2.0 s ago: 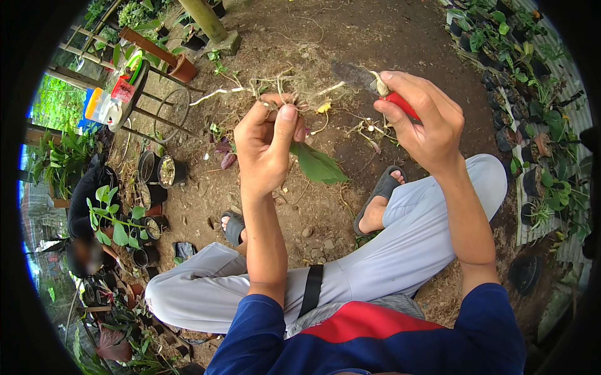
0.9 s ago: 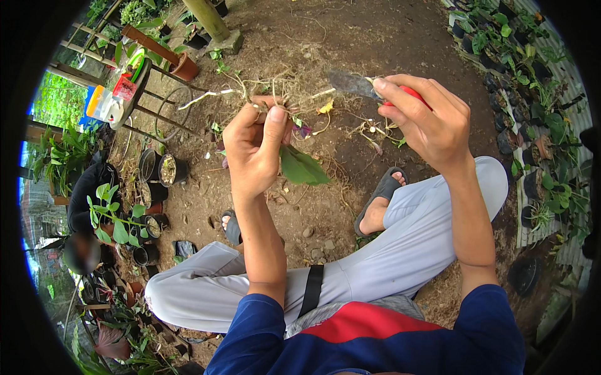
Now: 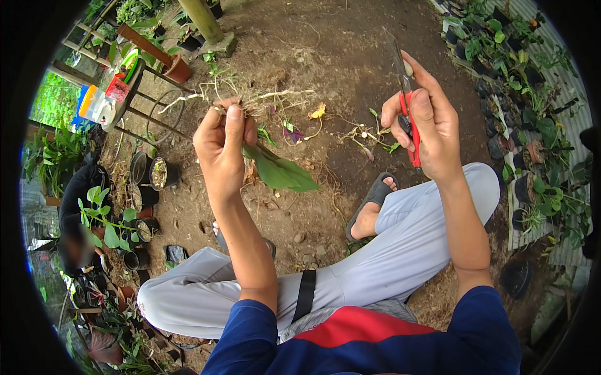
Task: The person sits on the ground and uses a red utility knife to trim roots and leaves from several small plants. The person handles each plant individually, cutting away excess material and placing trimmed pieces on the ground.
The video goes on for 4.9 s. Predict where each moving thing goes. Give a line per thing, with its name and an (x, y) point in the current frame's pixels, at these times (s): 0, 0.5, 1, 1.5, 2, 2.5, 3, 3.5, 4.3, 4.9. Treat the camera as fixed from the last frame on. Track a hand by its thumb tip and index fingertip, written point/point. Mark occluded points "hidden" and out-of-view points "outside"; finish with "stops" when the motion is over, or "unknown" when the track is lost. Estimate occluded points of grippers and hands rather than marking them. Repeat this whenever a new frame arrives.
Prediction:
red utility knife: (408, 108) (388, 113) (348, 124) (354, 121) (359, 114) (362, 111) (389, 138) (407, 133) (422, 133) (428, 137)
long green-leaved plant with roots: (255, 145) (276, 140) (308, 142) (325, 160) (319, 166) (318, 166) (294, 171) (257, 169) (303, 163) (319, 180)
left hand: (235, 108)/(244, 105) (256, 97)/(268, 99) (335, 103)/(309, 102) (344, 111)/(337, 107) (335, 109)/(338, 108) (330, 106)/(337, 105) (302, 104)/(319, 96) (270, 97)/(283, 88) (348, 148)/(362, 126) (361, 166)/(375, 140)
right hand: (420, 92)/(396, 55) (389, 99)/(374, 72) (350, 134)/(338, 104) (352, 133)/(343, 99) (353, 129)/(347, 94) (358, 122)/(356, 88) (397, 99)/(364, 106) (412, 97)/(381, 111) (385, 130)/(374, 125) (387, 136)/(381, 141)

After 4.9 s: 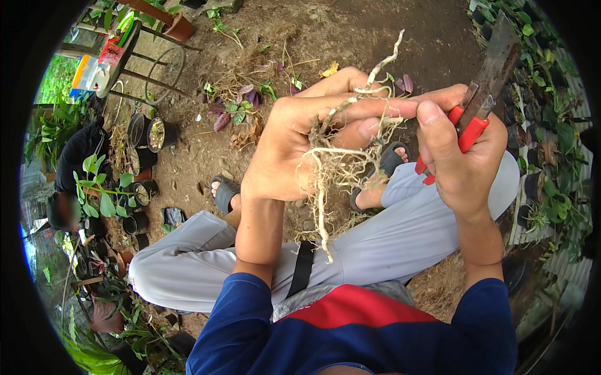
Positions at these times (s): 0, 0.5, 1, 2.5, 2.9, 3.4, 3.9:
red utility knife: (471, 117) (453, 110) (447, 109) (513, 114) (517, 132) (516, 137) (490, 111)
long green-leaved plant with roots: (333, 155) (326, 146) (327, 141) (329, 120) (351, 121) (404, 107) (404, 107)
left hand: (386, 138)/(407, 108) (371, 133)/(393, 112) (374, 127)/(393, 109) (366, 91)/(368, 86) (373, 93)/(378, 84) (382, 90)/(373, 82) (235, 112)/(234, 111)
right hand: (423, 106)/(412, 110) (412, 106)/(409, 120) (409, 98)/(404, 114) (524, 67)/(505, 52) (548, 85)/(534, 66) (556, 119)/(533, 67) (493, 66)/(475, 58)

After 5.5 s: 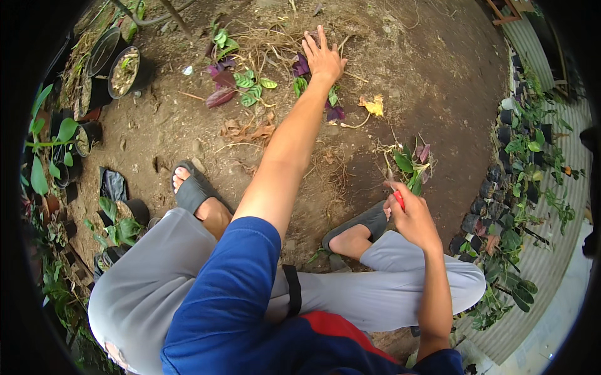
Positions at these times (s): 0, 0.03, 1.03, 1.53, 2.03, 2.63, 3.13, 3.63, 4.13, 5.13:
red utility knife: (397, 197) (398, 198) (399, 189) (406, 185) (406, 188) (404, 191) (408, 185) (406, 183) (412, 180) (458, 121)
purple-leaved plant with pale stem: hidden hidden hidden hidden hidden hidden hidden hidden (295, 89) (365, 106)
sprig with striped green leaves: (250, 87) (250, 87) (250, 87) (250, 87) (250, 87) (265, 76) (253, 81) (317, 109) (312, 120) hidden
sprig with dark purple leaves: (300, 67) (300, 67) (300, 67) (300, 67) (296, 110) (322, 131) stops
tangle of dry roots and stems: (272, 47) (272, 47) (272, 47) (272, 47) (317, 62) (280, 85) (280, 85) (280, 85) (280, 85) hidden
left hand: (340, 58)/(336, 46) (340, 60)/(336, 48) (319, 23)/(294, 5) (361, 61)/(360, 49) (338, 72)/(341, 64) (267, 75)/(248, 67) (289, 51)/(274, 45) (336, 79)/(324, 68) (276, 54)/(268, 42) (399, 76)/(402, 48)
right hand: (394, 199)/(389, 184) (393, 199)/(387, 184) (392, 189)/(387, 176) (395, 182)/(388, 168) (395, 185)/(387, 170) (391, 189)/(384, 172) (397, 184)/(390, 168) (394, 182)/(388, 166) (399, 176)/(391, 161) (438, 113)/(441, 91)

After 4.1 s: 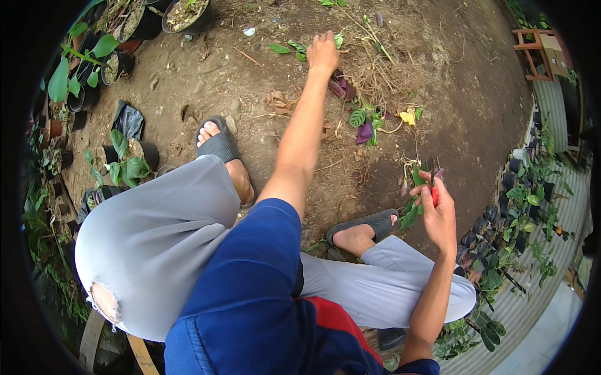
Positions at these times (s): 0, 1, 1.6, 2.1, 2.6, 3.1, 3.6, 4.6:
red utility knife: (435, 194) (488, 154) (434, 143) (430, 144) (499, 194) (523, 252) (502, 259) (485, 266)
purple-leaved plant with pale stem: (342, 86) (432, 119) (437, 132) (412, 106) (475, 175) (500, 228) (473, 245) (511, 258)
left hand: (335, 49)/(330, 34) (463, 105)/(470, 85) (466, 74)/(470, 53) (418, 13)/(425, 9) outside (521, 266)/(519, 234) (539, 243)/(515, 229) (519, 289)/(527, 284)
right hand: (426, 187)/(420, 174) (478, 142)/(481, 126) (442, 118)/(420, 110) (405, 146)/(409, 112) (513, 179)/(510, 156) (548, 238)/(554, 223) (500, 256)/(494, 230) (479, 259)/(477, 253)

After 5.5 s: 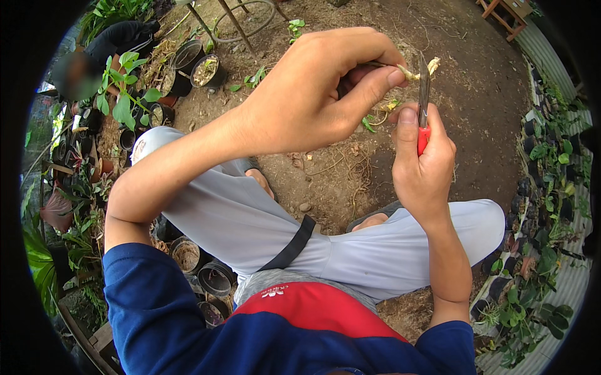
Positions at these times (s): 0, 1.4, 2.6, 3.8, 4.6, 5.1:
red utility knife: (424, 127) (417, 117) (416, 116) (418, 102) (426, 116) (424, 123)
purple-leaved plant with pale stem: (380, 69) (367, 81) (339, 87) (333, 110) (331, 142) (341, 127)
left hand: (393, 79)/(393, 71) (393, 87)/(391, 90) (386, 80)/(376, 92) (405, 65)/(402, 93) (409, 114)/(402, 135) (397, 84)/(403, 122)
right hand: (397, 113)/(398, 116) (391, 103)/(391, 116) (389, 107)/(382, 115) (416, 115)/(425, 60) (419, 136)/(422, 69) (415, 137)/(417, 77)

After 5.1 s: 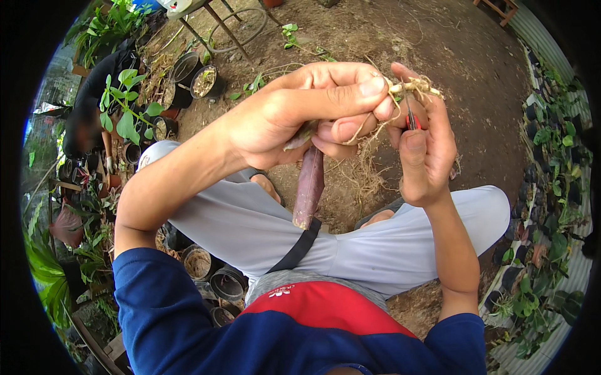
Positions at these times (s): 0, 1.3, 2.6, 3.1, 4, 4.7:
red utility knife: (411, 117) (452, 127) (485, 129) (516, 151) (436, 148) (469, 142)
purple-leaved plant with pale stem: (324, 129) (351, 101) (302, 67) (333, 109) (364, 133) (393, 127)
left hand: (374, 82)/(386, 119) (390, 112)/(382, 118) (333, 48)/(328, 60) (348, 100)/(357, 94) (371, 125)/(376, 120) (365, 113)/(380, 117)
right hand: (402, 132)/(401, 72) (401, 114)/(406, 99) (466, 98)/(456, 99) (510, 150)/(514, 154) (404, 143)/(403, 137) (438, 133)/(437, 131)

